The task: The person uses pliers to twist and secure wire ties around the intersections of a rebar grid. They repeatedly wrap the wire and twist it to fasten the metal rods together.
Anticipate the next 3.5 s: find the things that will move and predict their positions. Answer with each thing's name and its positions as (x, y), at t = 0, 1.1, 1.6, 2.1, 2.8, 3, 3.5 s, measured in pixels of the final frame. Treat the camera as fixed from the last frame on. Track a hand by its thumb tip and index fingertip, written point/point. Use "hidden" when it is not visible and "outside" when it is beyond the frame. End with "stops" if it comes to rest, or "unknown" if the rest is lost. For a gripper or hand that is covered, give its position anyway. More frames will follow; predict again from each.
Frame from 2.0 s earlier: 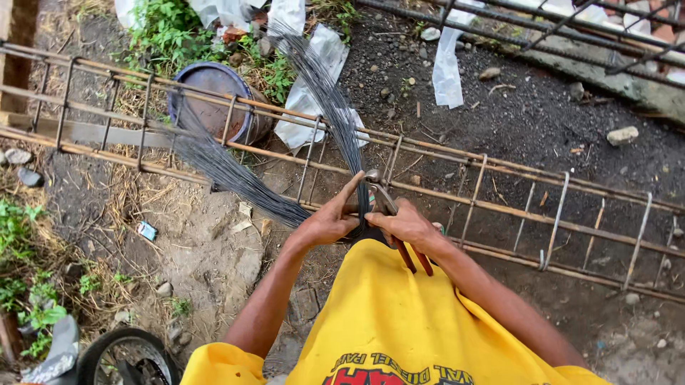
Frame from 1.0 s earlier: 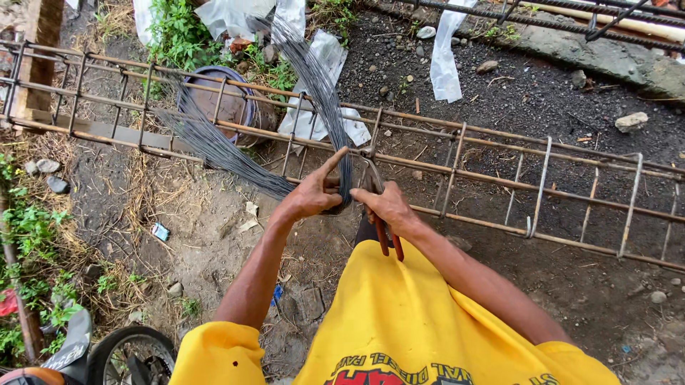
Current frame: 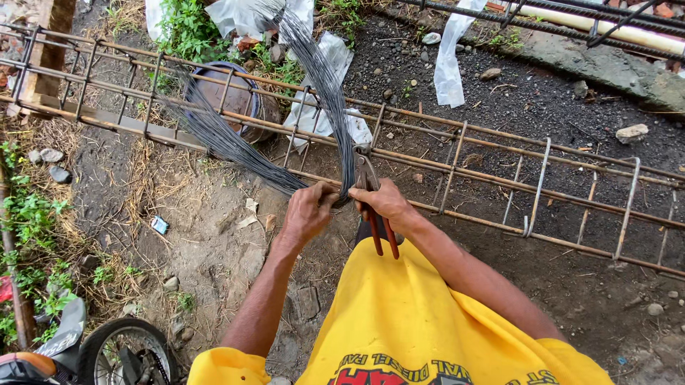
red-handled pliers: (374, 200) (367, 198) (380, 207) (414, 224) (386, 196) (375, 208) (387, 199)
left hand: (336, 196)/(335, 195) (336, 198)/(336, 198) (352, 217)/(355, 192) (353, 220)/(360, 187) (373, 121)/(331, 83) (350, 85)/(314, 65) (358, 89)/(344, 71)
right hand: (350, 192)/(354, 199) (343, 192)/(345, 188) (361, 193)/(362, 196) (392, 207)/(388, 220) (364, 179)/(364, 189) (353, 193)/(354, 202) (367, 183)/(367, 192)

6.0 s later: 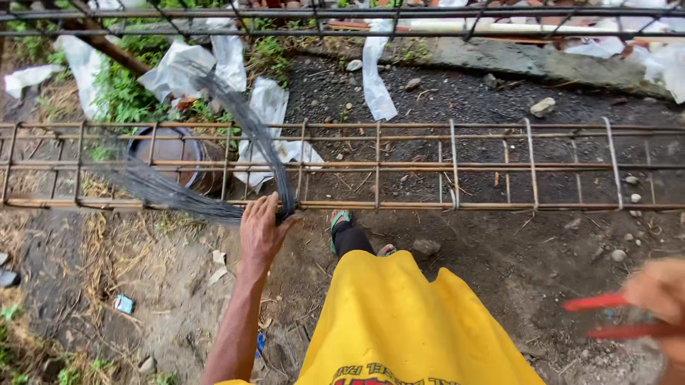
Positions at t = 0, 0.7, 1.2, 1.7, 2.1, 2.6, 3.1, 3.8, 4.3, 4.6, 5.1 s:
red-handled pliers: (637, 315) (453, 332) (492, 323) (575, 303) (534, 227) (522, 214) (523, 215) (531, 193) (615, 161) (608, 159) (611, 165)
thin piece of tie wire: hidden hidden hidden hidden (472, 212) (470, 227) (474, 231) (480, 206) (488, 208) (484, 206) (482, 207)
left hand: (301, 221)/(273, 190) (393, 214)/(410, 261) (279, 138)/(325, 139) (372, 142)/(396, 152) (468, 215)/(473, 251) (464, 235)/(466, 268) (472, 241)/(469, 277) (468, 213)/(478, 224) (474, 222)/(483, 233) (470, 219)/(477, 232) (461, 206)/(481, 224)
right hand: (638, 265)/(673, 267) (435, 313)/(433, 317) (476, 307)/(479, 310) (567, 298)/(572, 285) (505, 216)/(497, 208) (493, 199)/(483, 219) (490, 201)/(492, 221) (512, 182)/(497, 202) (570, 145)/(559, 141) (556, 155)/(554, 159) (579, 148)/(580, 113)

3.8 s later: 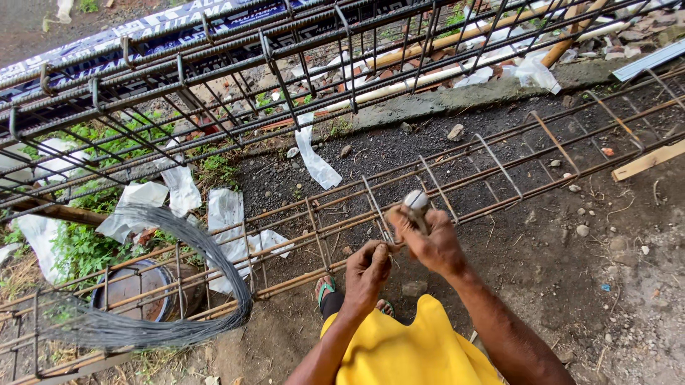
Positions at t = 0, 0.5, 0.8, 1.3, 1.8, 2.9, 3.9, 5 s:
red-handled pliers: (415, 216) (443, 176) (436, 177) (436, 181) (410, 258) (616, 346) (366, 228) (339, 220)
thin piece of tie wire: (387, 240) (395, 239) (392, 238) (387, 240) hidden hidden (333, 226) (317, 202)
left hand: (383, 248)/(397, 254) (388, 255)/(401, 261) (384, 253)/(396, 262) (368, 246)/(394, 254) (204, 158)/(236, 168) (265, 211)/(272, 204) (326, 233)/(334, 230) (314, 197)/(318, 210)
right hand: (397, 214)/(396, 232) (408, 176)/(405, 175) (405, 186)/(405, 189) (407, 178)/(404, 154) (384, 260)/(380, 263) (637, 357)/(598, 330) (342, 227)/(348, 239) (324, 210)/(324, 216)

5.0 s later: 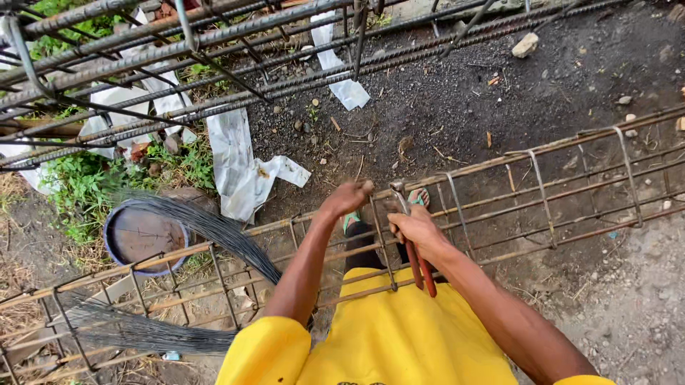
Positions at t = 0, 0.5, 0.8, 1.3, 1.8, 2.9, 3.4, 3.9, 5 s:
red-handled pliers: (411, 235) (400, 227) (395, 222) (396, 221) (399, 220) (384, 199) (387, 198) (392, 203) (379, 167)
left hand: (371, 186)/(371, 196) (363, 177)/(367, 180) (363, 188)/(367, 193) (355, 219)/(368, 213) (363, 213)/(364, 207) (368, 211)/(362, 211) (368, 208)/(364, 197) (364, 208)/(350, 170) (372, 201)/(369, 197)
right hand: (390, 217)/(391, 227) (382, 215)/(383, 225) (382, 211)/(384, 216) (379, 211)/(387, 216) (376, 211)/(388, 213) (380, 210)/(384, 216) (379, 204)/(383, 211) (383, 205)/(385, 212) (366, 188)/(365, 184)

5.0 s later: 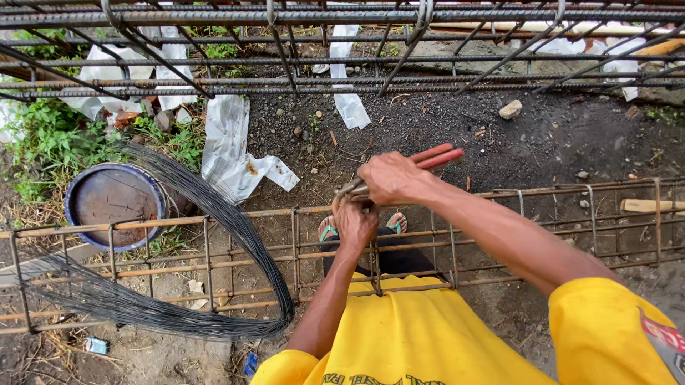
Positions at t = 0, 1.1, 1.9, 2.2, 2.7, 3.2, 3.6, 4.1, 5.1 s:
red-handled pliers: (394, 174) (408, 162) (438, 187) (431, 180) (444, 176) (422, 184) (434, 167) (429, 176) (433, 181)
left hand: (377, 207)/(374, 203) (379, 201)/(377, 202) (373, 177)/(376, 175) (372, 177)/(374, 174) (392, 193)/(397, 179) (424, 205)/(417, 180) (423, 199)/(415, 176) (429, 191)/(418, 172) (441, 191)/(439, 171)
right hand: (378, 191)/(377, 189) (397, 174)/(382, 170) (442, 197)/(427, 194) (436, 197)/(415, 185) (430, 188)/(426, 186) (408, 209)/(411, 178) (437, 176)/(414, 160) (432, 204)/(438, 174) (463, 175)/(456, 163)

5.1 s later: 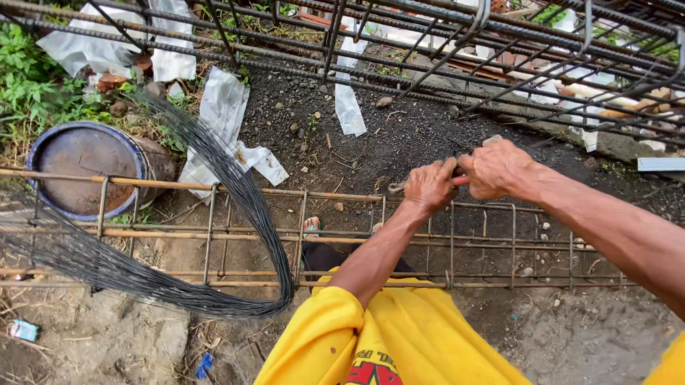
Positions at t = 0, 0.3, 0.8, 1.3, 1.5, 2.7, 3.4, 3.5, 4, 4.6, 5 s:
red-handled pliers: (447, 178) (465, 224) (451, 311) (502, 375) (520, 377) (529, 320) (607, 297) (615, 281) (604, 268) (584, 245) (590, 243)
thin piece of tie wire: hidden hidden hidden hidden hidden (509, 287) (550, 260) (564, 244) (562, 227) (549, 210) (560, 209)
left hand: (454, 188)/(454, 169) (465, 223)/(460, 213) (451, 297)/(450, 294) outside/(529, 382) outside (511, 289)/(497, 289) (538, 213)/(523, 209) (554, 206)/(528, 206) (545, 206)/(529, 214) (527, 199)/(519, 210) (552, 202)/(537, 205)
right hand: (479, 173)/(470, 164) (499, 234)/(499, 225) (470, 338)/(478, 326) (476, 349)/(461, 357) (495, 371)/(471, 368) (516, 312)/(507, 311) (597, 288)/(588, 292) (605, 282)/(596, 281) (592, 249)/(585, 246) (573, 227)/(567, 224) (579, 227)/(572, 224)

